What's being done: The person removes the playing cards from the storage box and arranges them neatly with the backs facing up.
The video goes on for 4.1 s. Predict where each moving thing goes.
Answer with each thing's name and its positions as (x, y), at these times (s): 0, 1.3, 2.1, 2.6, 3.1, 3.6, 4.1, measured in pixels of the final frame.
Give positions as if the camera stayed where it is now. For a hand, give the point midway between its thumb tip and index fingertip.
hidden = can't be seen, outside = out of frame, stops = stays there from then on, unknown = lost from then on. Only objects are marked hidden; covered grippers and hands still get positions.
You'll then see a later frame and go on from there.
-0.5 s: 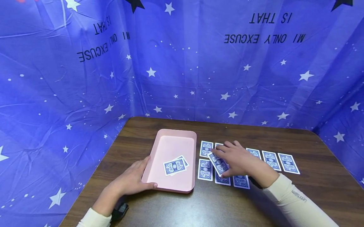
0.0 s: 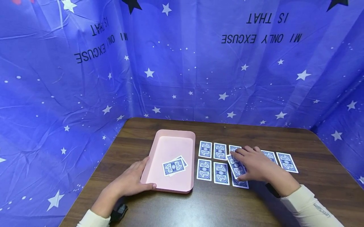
blue-backed playing card: (237, 167) (258, 177) (259, 179) (255, 184) stops
right hand: (234, 167) (256, 181) (257, 181) (247, 168) (225, 160) (201, 156) (185, 159)

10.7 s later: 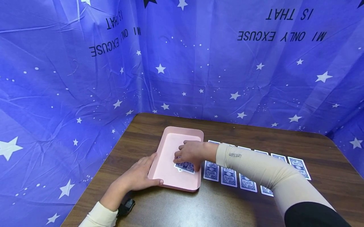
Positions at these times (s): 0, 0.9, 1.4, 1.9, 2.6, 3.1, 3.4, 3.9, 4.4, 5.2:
blue-backed playing card: (185, 166) (187, 162) (194, 156) (215, 161) (259, 169) (285, 182) (292, 186) (294, 189) (293, 189) (292, 195)
right hand: (184, 169) (185, 164) (191, 159) (210, 162) (251, 170) (277, 182) (284, 187) (287, 191) (287, 190) (273, 179)

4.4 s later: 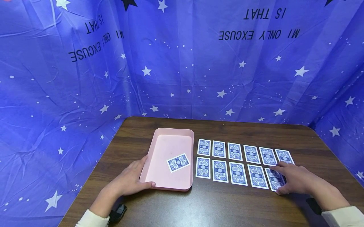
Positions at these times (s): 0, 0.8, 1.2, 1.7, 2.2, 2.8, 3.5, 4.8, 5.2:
right hand: (274, 182) (260, 172) (239, 162) (207, 152) (186, 152) (177, 155) (176, 159) (175, 165) (175, 162)

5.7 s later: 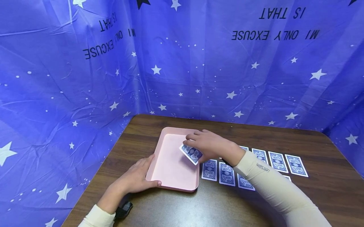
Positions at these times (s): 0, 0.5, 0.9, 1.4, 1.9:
blue-backed playing card: (192, 153) (226, 156) (258, 166) (298, 185) (307, 190)
right hand: (191, 155) (225, 156) (257, 167) (296, 187) (307, 193)

